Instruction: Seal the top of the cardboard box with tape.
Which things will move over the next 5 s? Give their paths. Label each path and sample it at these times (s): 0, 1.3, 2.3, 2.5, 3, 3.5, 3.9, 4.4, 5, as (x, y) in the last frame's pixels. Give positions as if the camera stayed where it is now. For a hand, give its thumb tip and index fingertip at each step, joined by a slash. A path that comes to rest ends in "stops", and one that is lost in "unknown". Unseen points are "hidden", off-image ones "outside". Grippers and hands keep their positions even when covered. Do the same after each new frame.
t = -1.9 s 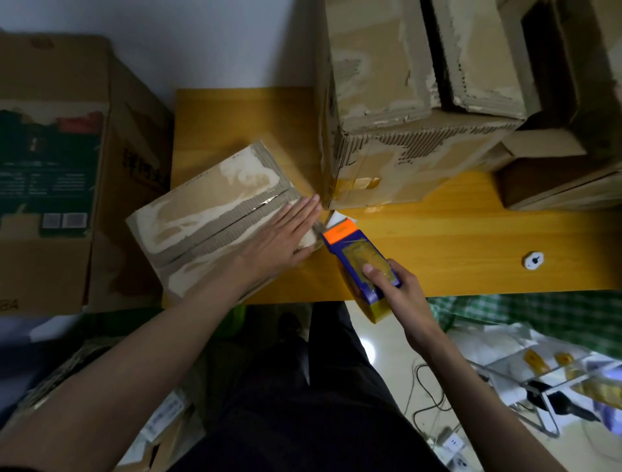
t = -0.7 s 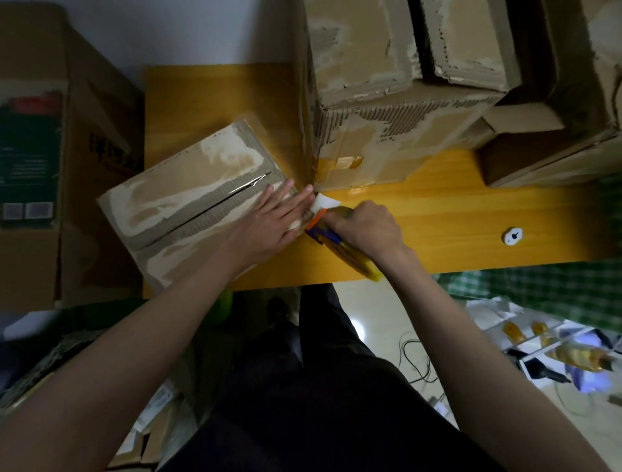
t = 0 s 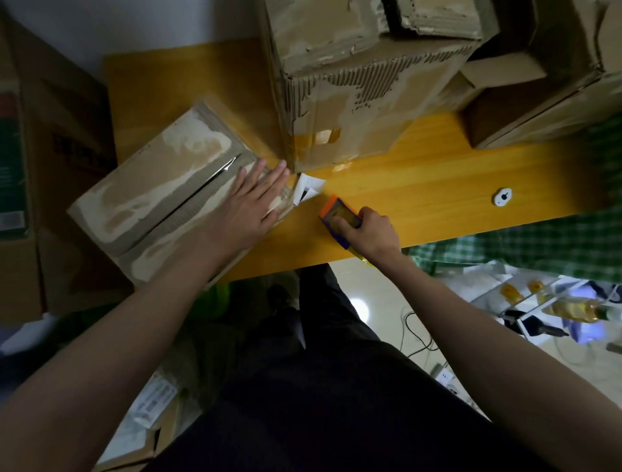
small cardboard box: (183, 200) (183, 200) (195, 208) (196, 208) (193, 208) (191, 209) (186, 212) (188, 214) (184, 216)
orange and blue tape dispenser: (345, 226) (355, 216) stops
left hand: (278, 208)/(283, 172) (277, 198)/(271, 161) (207, 104)/(207, 102) (209, 101)/(201, 100) (206, 104)/(210, 108) (245, 146)/(242, 146) (261, 161)/(260, 159) (211, 121)/(207, 108) (221, 126)/(218, 109)
right hand: (336, 217)/(358, 229) (290, 188)/(300, 195) (284, 181)/(296, 192) (286, 186)/(291, 189) (278, 175)/(280, 176) (260, 169)/(263, 165) (263, 172)/(268, 172) (278, 184)/(279, 187) (279, 185)/(281, 187)

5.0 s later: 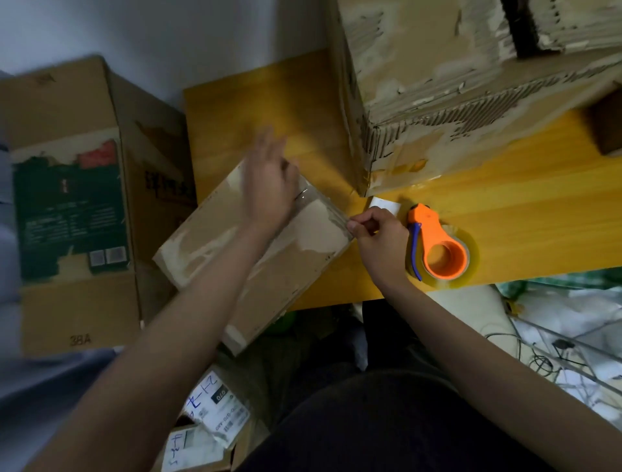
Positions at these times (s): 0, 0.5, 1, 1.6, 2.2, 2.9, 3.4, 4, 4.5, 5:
small cardboard box: (256, 251) (253, 245) (252, 246) (256, 240) (259, 237) (266, 236) (232, 218) (223, 188) (204, 148) (229, 179)
left hand: (291, 162)/(287, 143) (298, 247)/(274, 220) (237, 299)/(214, 279) (191, 269)/(194, 269) (211, 310)/(210, 293) (178, 235)/(159, 234) (90, 199)/(125, 209) (146, 246)/(165, 239) (103, 194)/(125, 196) (176, 237)/(172, 234)
right hand: (353, 222)/(354, 225) (353, 221)/(356, 223) (355, 227)/(357, 230) (320, 188)/(326, 185) (359, 229)/(359, 210) (294, 167)/(306, 133) (262, 114)/(288, 120) (302, 171)/(323, 151) (297, 147)/(304, 105) (295, 178)/(323, 164)

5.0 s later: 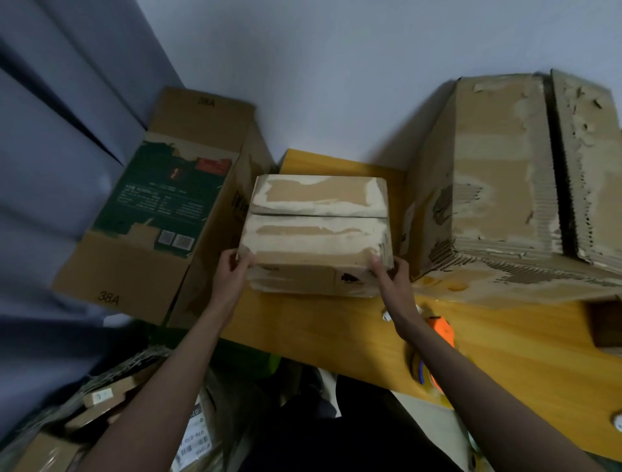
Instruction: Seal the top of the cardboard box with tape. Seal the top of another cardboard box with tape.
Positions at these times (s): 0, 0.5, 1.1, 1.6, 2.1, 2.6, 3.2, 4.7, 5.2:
small cardboard box: (317, 232) (317, 234) (323, 229) (329, 231) (332, 228) (358, 188) (359, 198) stops
orange and blue tape dispenser: (433, 352) (433, 352) (433, 352) (433, 352) (433, 352) (433, 352) (470, 369) outside outside
small white cutter: (389, 314) (389, 314) (389, 314) (389, 314) (389, 314) (389, 314) (389, 314) (385, 311) (397, 326)
left hand: (253, 253)/(247, 249) (275, 255)/(260, 227) (297, 290)/(254, 241) (289, 281)/(274, 263) (282, 253)/(255, 218) (316, 239)/(291, 210) (321, 291)/(309, 269) (378, 300)/(376, 295) (433, 209)/(426, 216)
right hand: (372, 255)/(387, 253) (371, 270)/(382, 243) (374, 263)/(402, 254) (350, 269)/(377, 253) (343, 265)/(368, 250) (379, 261)/(397, 247) (432, 361)/(431, 361) (529, 383)/(511, 379) outside/(615, 402)

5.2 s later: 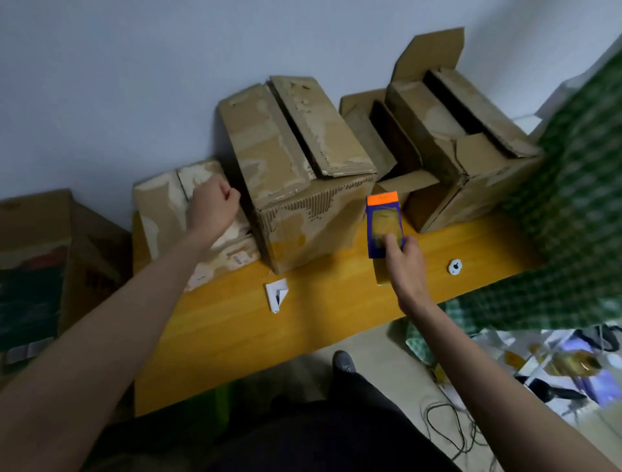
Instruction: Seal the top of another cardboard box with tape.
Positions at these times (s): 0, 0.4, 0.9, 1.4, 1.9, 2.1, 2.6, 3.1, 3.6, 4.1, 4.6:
orange and blue tape dispenser: (385, 232) (376, 125) (345, 84) (350, 80) (361, 94) (364, 93) (353, 88) (338, 96) (347, 94) (345, 96) (340, 94)
large worn cardboard box: (296, 170) (296, 170) (296, 170) (302, 166) (315, 179) (314, 184) (316, 196) (322, 205) stops
left hand: (229, 188)/(229, 196) (285, 152)/(285, 150) (305, 150)/(296, 133) (299, 149)/(260, 137) (298, 146)/(263, 134) (289, 122)/(250, 99) (288, 142)/(249, 120) (286, 149)/(247, 133) (286, 61)/(290, 67) (302, 72)/(306, 91) (289, 79)/(290, 84)
right hand: (388, 233)/(388, 244) (383, 135)/(382, 143) (350, 90)/(351, 97) (352, 73)/(345, 93) (368, 87)/(361, 107) (372, 87)/(365, 105) (366, 88)/(356, 106) (351, 93)/(344, 115) (343, 112)/(347, 103) (348, 116)/(344, 103) (340, 131)/(347, 93)

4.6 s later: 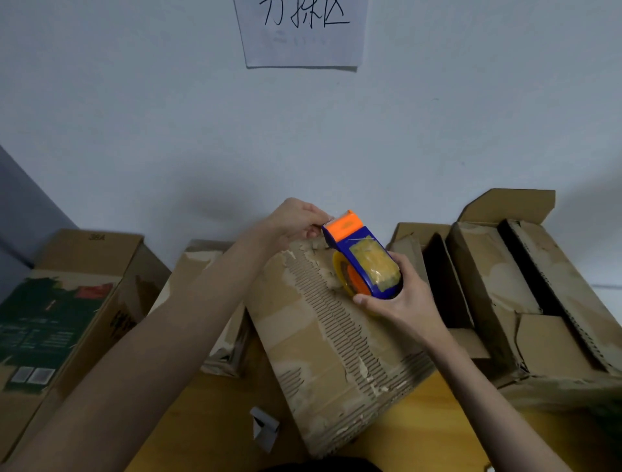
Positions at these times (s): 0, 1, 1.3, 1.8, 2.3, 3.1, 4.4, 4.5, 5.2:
orange and blue tape dispenser: (363, 260) (312, 270) (310, 267) (308, 266) (309, 267) (312, 271) (337, 309) (340, 312) (367, 377)
left hand: (328, 220)/(328, 224) (281, 234)/(279, 236) (279, 232)/(278, 234) (286, 239)/(284, 241) (290, 237)/(289, 243) (296, 242)/(294, 243) (296, 272)/(308, 242) stops
right hand: (352, 297)/(377, 255) (306, 291)/(326, 255) (305, 286)/(323, 249) (301, 277)/(322, 243) (303, 281)/(322, 247) (311, 299)/(331, 256) (319, 336)/(362, 294) (325, 340)/(367, 295) (347, 408)/(399, 355)

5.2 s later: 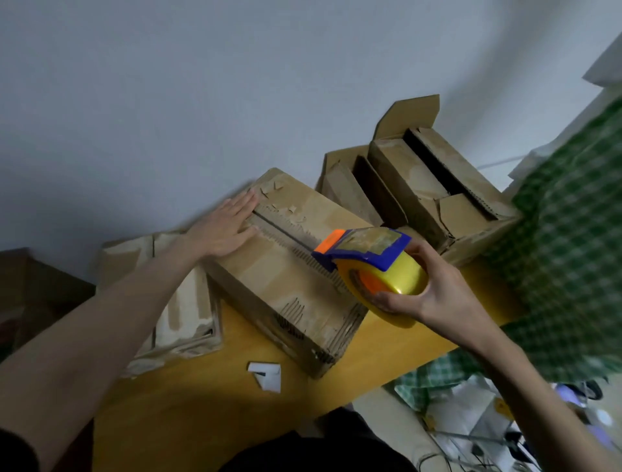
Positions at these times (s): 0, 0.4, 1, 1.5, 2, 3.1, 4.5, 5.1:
orange and blue tape dispenser: (374, 271) (413, 283) (459, 313) (481, 310) (464, 307) (462, 316) (515, 364) (468, 348)
left hand: (259, 225)/(257, 192) (255, 220)/(261, 194) (263, 210)/(265, 192) (286, 240)/(283, 211) (321, 265)/(310, 230) (378, 314)/(349, 256) (373, 318)/(371, 269) (384, 320)/(370, 269)
right hand: (372, 297)/(390, 245) (424, 311)/(428, 259) (471, 339)/(472, 293) (493, 334)/(493, 286) (470, 328)/(475, 285) (464, 347)/(467, 297) (510, 355)/(517, 288) (443, 333)/(429, 307)

